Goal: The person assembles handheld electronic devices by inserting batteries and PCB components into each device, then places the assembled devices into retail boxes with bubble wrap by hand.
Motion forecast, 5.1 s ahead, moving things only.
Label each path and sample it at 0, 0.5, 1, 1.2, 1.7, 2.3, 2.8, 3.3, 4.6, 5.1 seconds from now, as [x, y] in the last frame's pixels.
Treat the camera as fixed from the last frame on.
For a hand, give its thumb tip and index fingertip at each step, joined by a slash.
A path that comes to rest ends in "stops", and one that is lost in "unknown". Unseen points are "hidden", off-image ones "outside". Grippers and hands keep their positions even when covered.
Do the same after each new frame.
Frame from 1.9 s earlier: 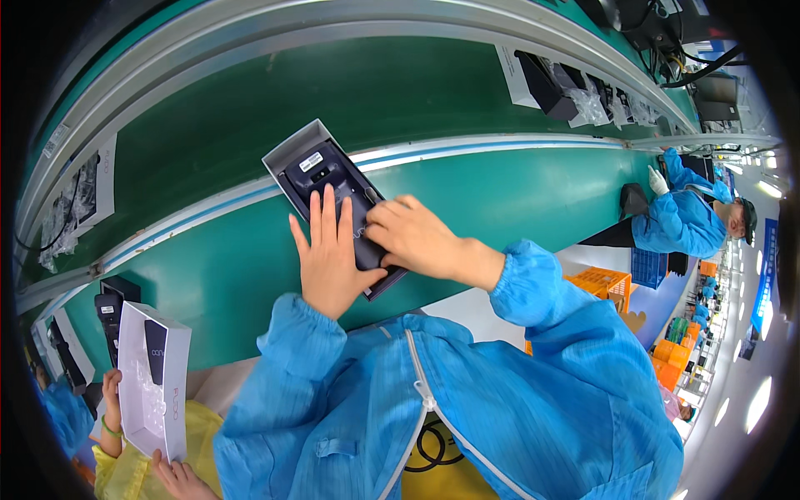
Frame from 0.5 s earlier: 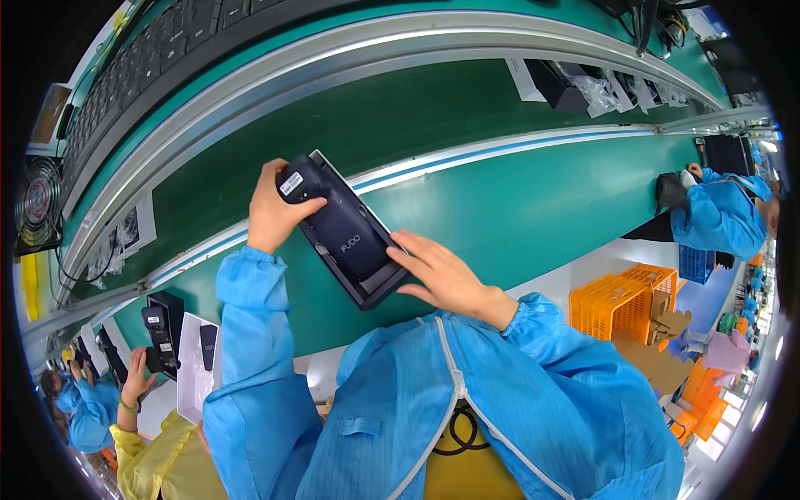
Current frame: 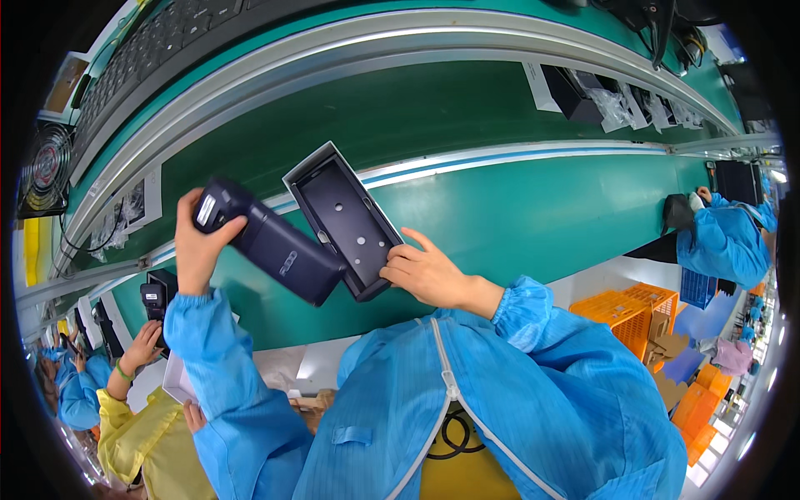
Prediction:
dark handheld terminal: [269, 241] [266, 293] [257, 343] [270, 336] [264, 311] [284, 248] [290, 246] [289, 228] [329, 199] [307, 197]
dark box insert tray: [348, 225] [438, 193] [270, 263] [275, 257] [277, 256] [277, 256] [293, 257] [299, 242] [370, 268] [339, 270]
white retail box: [340, 210] [340, 210] [340, 210] [340, 210] [340, 210] [340, 210] [340, 210] [340, 210] [340, 210] [324, 217]
clear bubble wrap bag: hidden [369, 237] [369, 237] [369, 237] [368, 220] [399, 277] [426, 244] [466, 233] [342, 231] [328, 233]
left hand: [239, 219]/[205, 190] [227, 284]/[191, 258] [218, 337]/[179, 303] [244, 331]/[206, 300] [245, 300]/[211, 269] [270, 230]/[244, 201] [298, 278]/[265, 266] [303, 280]/[283, 256] [337, 272]/[305, 257] [335, 277]/[291, 264]
right hand: [397, 285]/[385, 273] [494, 269]/[482, 262] [330, 312]/[317, 309] [329, 305]/[316, 299] [380, 231]/[350, 217] [418, 261]/[417, 234] [436, 232]/[439, 211] [472, 224]/[475, 210] [397, 238]/[393, 198] [365, 250]/[363, 215]

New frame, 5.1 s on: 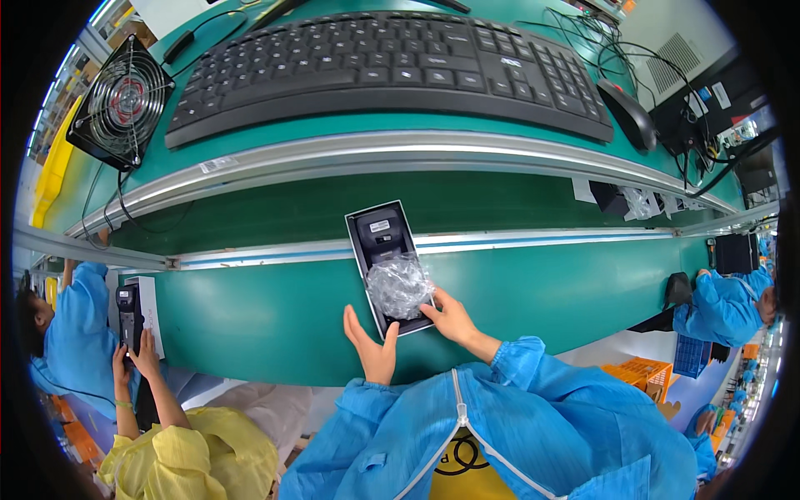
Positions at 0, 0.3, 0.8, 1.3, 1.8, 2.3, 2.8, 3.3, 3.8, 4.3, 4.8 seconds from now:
dark box insert tray: [402, 320] [314, 254] hidden hidden hidden hidden hidden hidden hidden hidden hidden
white retail box: [390, 269] [319, 229] [272, 184] stops
clear bubble wrap bag: [399, 285] [315, 216] [267, 170] stops
dark handheld terminal: hidden hidden hidden [604, 161] [601, 177] [566, 228] [410, 292] [285, 261] [268, 286] stops
dark box insert tray: hidden hidden hidden [593, 180] [596, 195] [557, 280] [432, 338] [305, 309] [281, 310] stops
white retail box: hidden hidden hidden hidden [589, 183] [557, 219] [403, 272] [293, 245] [286, 243] stops
clear bubble wrap bag: hidden hidden hidden [606, 184] [595, 200] [562, 320] [444, 368] [324, 342] [319, 349] [296, 317] [241, 292]
dark battery cover with logo: hidden hidden hidden hidden [604, 177] [560, 258] [429, 302] [325, 282] [320, 283] [336, 260] [385, 306]
left hand: [393, 326]/[351, 306] [333, 343]/[296, 332] [398, 315]/[378, 284] [577, 198]/[547, 183] [587, 160]/[584, 169] [521, 267]/[517, 262] [398, 326]/[381, 300] [293, 294]/[290, 271] [326, 376]/[299, 328] [290, 338]/[287, 311] [245, 296]/[240, 279]
right hand: [421, 306]/[424, 274] [340, 239]/[347, 215] [421, 268]/[425, 250] [622, 269]/[605, 261] [622, 177]/[600, 166] [583, 268]/[562, 248] [447, 312]/[431, 282] [328, 298]/[339, 263] [344, 277]/[352, 259] [353, 232]/[356, 223] [415, 305]/[417, 285]

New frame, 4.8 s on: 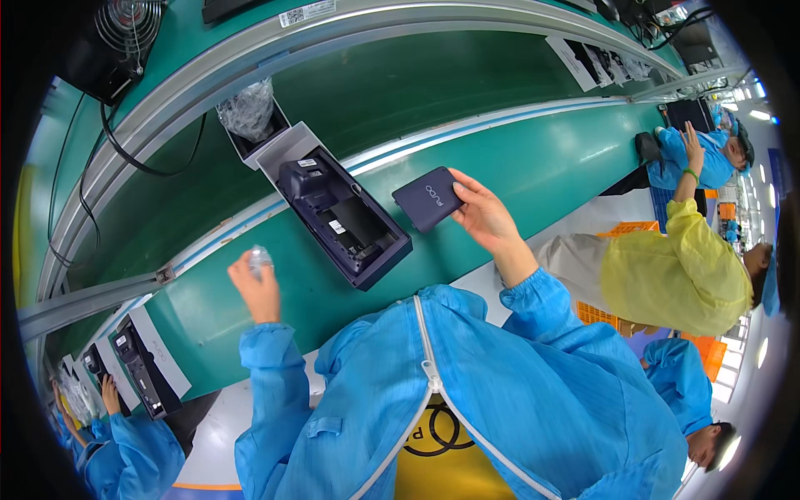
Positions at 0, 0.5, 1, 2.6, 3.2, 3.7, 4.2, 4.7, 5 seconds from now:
clear bubble wrap bag: [259, 260] [285, 252] [301, 272] stops
flat black battery: [354, 220] [354, 220] [349, 231] [352, 252] [391, 228] [378, 194] [346, 225] stops
left hand: [263, 265]/[250, 250] [314, 275]/[303, 244] [307, 181]/[270, 155] [309, 229]/[348, 189] [311, 214]/[278, 196] [318, 184]/[288, 158] [318, 183]/[293, 161] stops
right hand: [460, 184]/[449, 170] [437, 185]/[436, 175] [371, 249]/[332, 212] [396, 264]/[376, 241] [421, 250]/[413, 229] [405, 207]/[399, 191] [374, 254]/[357, 237] [365, 257]/[356, 246] [357, 283]/[360, 249]

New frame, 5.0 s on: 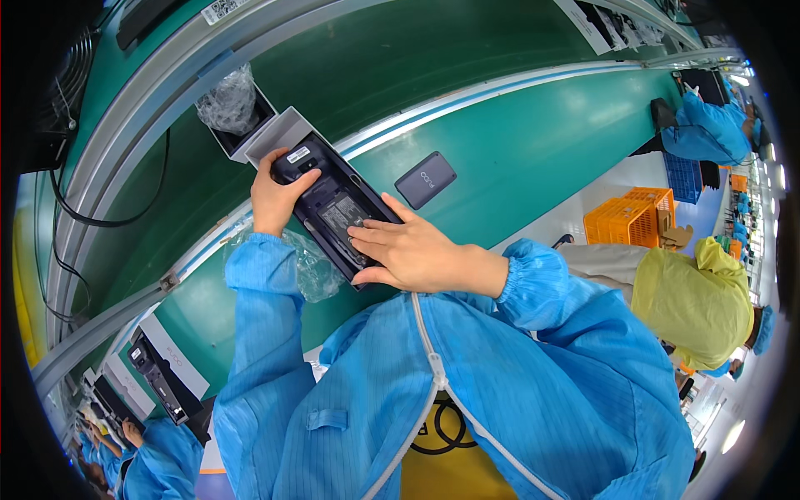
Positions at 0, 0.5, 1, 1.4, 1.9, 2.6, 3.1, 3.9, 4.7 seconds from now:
dark handheld terminal: [325, 204] [335, 207] [337, 205] [313, 213] [246, 239] [239, 297] [250, 288] [196, 360] [386, 192]
dark battery cover with logo: [425, 180] [419, 184] [474, 182] [361, 219] [332, 218] [319, 248] [321, 252] [279, 285] [423, 204]
flat black battery: [346, 220] [344, 226] [350, 226] [318, 193] hidden hidden hidden hidden hidden
left hand: [314, 172]/[286, 151] [308, 174]/[282, 152] [311, 173]/[279, 148] [306, 170]/[267, 144] [266, 172]/[218, 160] [249, 196]/[222, 188] [260, 196]/[236, 187] [205, 262]/[173, 258] [345, 229]/[317, 226]
right hand: [362, 283]/[363, 243] [447, 193]/[419, 162] [480, 186]/[481, 164] [368, 220]/[350, 194] [343, 216]/[326, 185] [327, 254]/[301, 194] [388, 270]/[338, 264] [305, 341]/[265, 253] [410, 234]/[428, 156]

